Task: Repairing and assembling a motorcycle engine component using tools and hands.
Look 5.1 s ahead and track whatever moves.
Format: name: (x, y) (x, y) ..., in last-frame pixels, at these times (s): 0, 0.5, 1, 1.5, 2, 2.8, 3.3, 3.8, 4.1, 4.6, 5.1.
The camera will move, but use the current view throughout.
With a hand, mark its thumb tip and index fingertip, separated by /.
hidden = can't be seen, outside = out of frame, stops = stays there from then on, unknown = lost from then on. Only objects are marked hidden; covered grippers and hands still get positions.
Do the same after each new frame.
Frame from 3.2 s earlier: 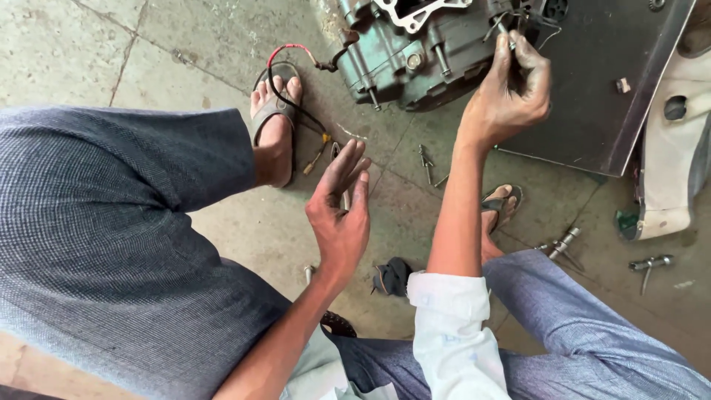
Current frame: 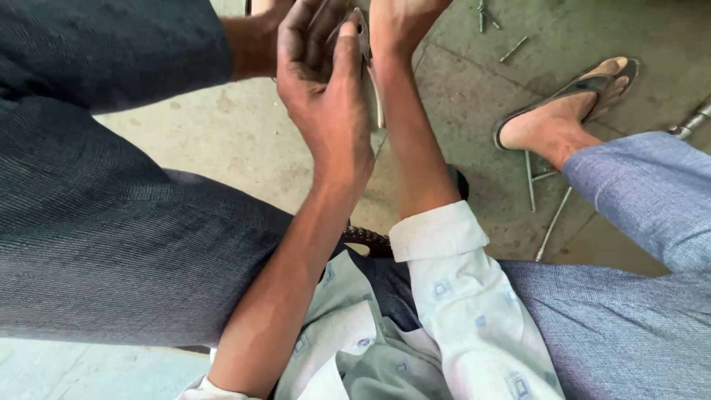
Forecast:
small bunch of steel bolts: (484, 16) (481, 18) (478, 0) (496, 98) outside outside hidden hidden hidden hidden (550, 8)
left hand: (343, 27)/outside (370, 48)/(348, 14) (403, 45)/(376, 7) (395, 46)/(410, 28) (469, 96)/(523, 42) (548, 8)/outside (523, 3)/outside outside outside outside outside
right hand: outside (473, 39)/(487, 15) (460, 3)/(464, 1) (440, 71)/(441, 60) (499, 12)/(491, 8) outside outside outside outside outside (482, 14)/outside

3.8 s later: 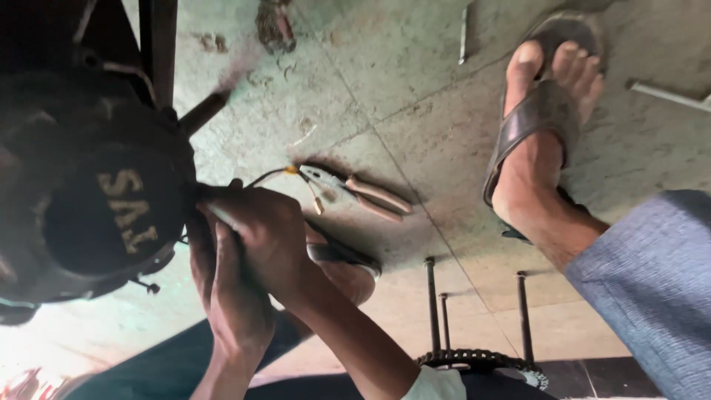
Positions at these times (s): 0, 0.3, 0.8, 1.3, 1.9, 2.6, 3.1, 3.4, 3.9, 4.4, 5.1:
small bunch of steel bolts: hidden hidden hidden (238, 268) (222, 243) (214, 205) (192, 179) (182, 180) (187, 179) (211, 194) (213, 197)
left hand: (216, 226)/(202, 189) (189, 245)/(191, 208) (206, 241)/(198, 206) (188, 232)/(192, 197) (191, 227)/(213, 197) (206, 229)/(200, 175) (214, 211)/(223, 170) (212, 214)/(226, 174) (210, 217)/(226, 176) (227, 232)/(223, 189) (237, 237)/(220, 200)
right hand: (212, 212)/(201, 190) (209, 238)/(179, 210) (183, 231)/(192, 198) (235, 279)/(215, 255) (240, 246)/(229, 234) (247, 207)/(241, 195) (215, 200)/(208, 179) (206, 200)/(200, 179) (210, 201)/(201, 181) (218, 215)/(227, 197) (236, 217)/(229, 203)

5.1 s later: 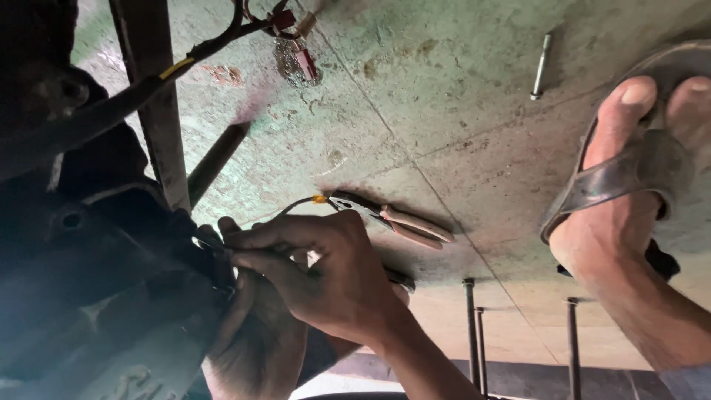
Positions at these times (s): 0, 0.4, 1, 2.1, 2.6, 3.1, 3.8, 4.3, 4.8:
long steel bolt: (541, 66) (541, 66) (414, 116) (33, 311) (116, 271) (150, 258) (192, 272) hidden hidden
left hand: (240, 281)/(219, 231) (186, 297)/(165, 237) (202, 303)/(183, 260) (183, 320)/(189, 285) (186, 321)/(190, 284) (196, 315)/(208, 284) outside/(329, 382) outside outside
right hand: (240, 263)/(231, 246) (348, 190)/(350, 187) (427, 128)/(436, 128) (118, 290)/(78, 285) (148, 293)/(132, 258) (142, 289)/(143, 225) (339, 305)/(361, 311) unknown

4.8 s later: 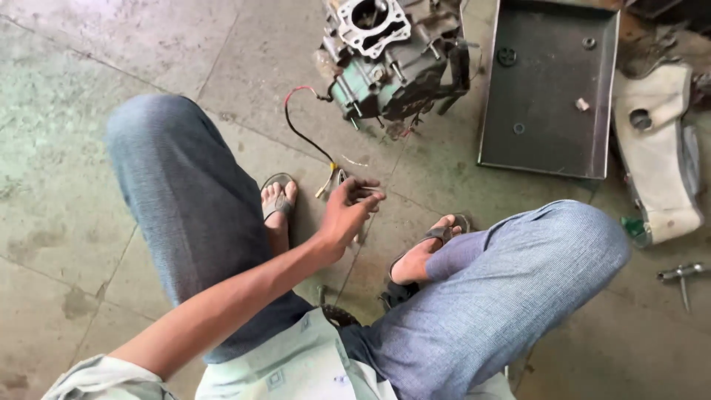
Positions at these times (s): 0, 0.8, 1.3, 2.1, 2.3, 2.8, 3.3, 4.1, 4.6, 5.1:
silver T-handle socket wrench: hidden hidden (609, 345) (372, 257) (380, 236) (377, 199) (374, 191) (368, 179) (375, 179) (376, 173)
left hand: (377, 197)/(376, 185) (337, 185)/(331, 174) (325, 181)/(321, 170) (351, 190)/(336, 186) (348, 188)/(358, 188) (346, 147)/(346, 137) (342, 139)/(347, 132) stops
right hand: (526, 279)/(532, 274) (530, 321)/(537, 327) (647, 394)/outside (382, 269)/(389, 277) (366, 254)/(374, 247) (362, 221)/(361, 207) (366, 220)/(365, 206) (368, 216)/(365, 202) (380, 212)/(382, 199) (385, 212)/(390, 199)

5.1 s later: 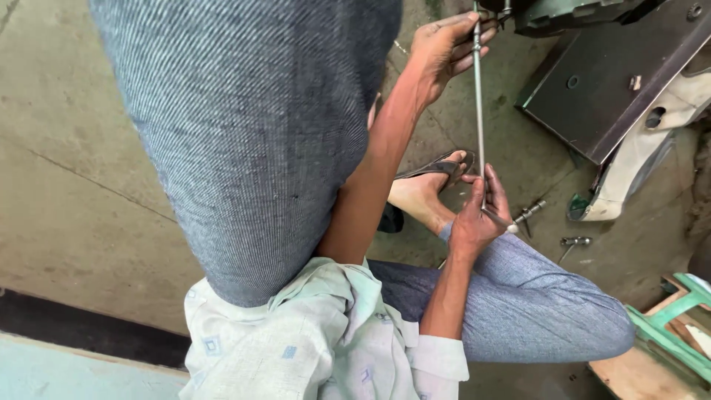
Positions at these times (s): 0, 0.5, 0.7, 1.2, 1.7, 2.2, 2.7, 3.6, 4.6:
silver T-handle socket wrench: (479, 111) (502, 114) (510, 111) (510, 125) (513, 98) (515, 88) (511, 103) (510, 101) (512, 95)
left hand: (472, 19)/(483, 16) (500, 65)/(507, 76) (514, 92)/(525, 107) (514, 86)/(524, 99) (522, 79)/(529, 91) (524, 79)/(528, 94) (519, 72)/(522, 86) (521, 67)/(523, 81) (520, 65)/(524, 75)
right hand: (478, 179)/(490, 166) (514, 164)/(498, 153) (525, 161)/(508, 164) (510, 192)/(522, 176) (518, 190)/(525, 186) (512, 195)/(554, 187) (524, 187)/(554, 176) (524, 176)/(520, 172) (516, 180)/(531, 172)

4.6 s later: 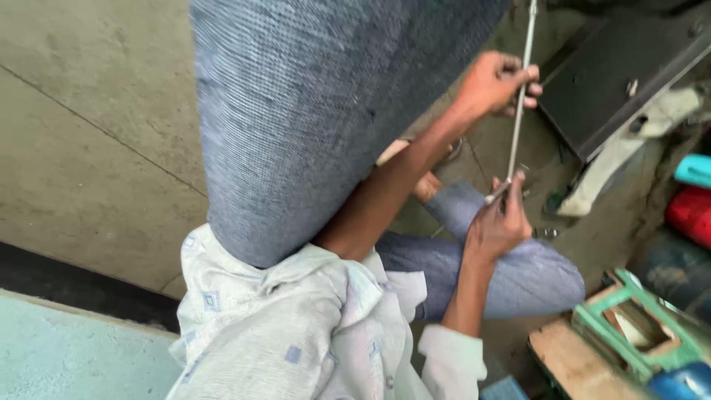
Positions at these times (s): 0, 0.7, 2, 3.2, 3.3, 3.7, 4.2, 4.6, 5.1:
silver T-handle socket wrench: (521, 98) (515, 97) (517, 94) (518, 107) (512, 105) (507, 106) (525, 108) (517, 93) (517, 99)
left hand: (534, 69)/(535, 80) (529, 66)/(529, 77) (532, 61)/(533, 72) (536, 74)/(535, 81) (524, 83)/(522, 90) (521, 76)/(514, 80) (533, 78)/(523, 81) (525, 76)/(516, 78) (526, 79)/(519, 83)
right hand: (510, 184)/(524, 178) (512, 177)/(499, 178) (502, 181)/(515, 177) (517, 176)/(496, 176) (518, 181)/(500, 181) (497, 178)/(472, 175) (512, 183)/(487, 182) (500, 172)/(470, 173) (494, 189)/(475, 191)

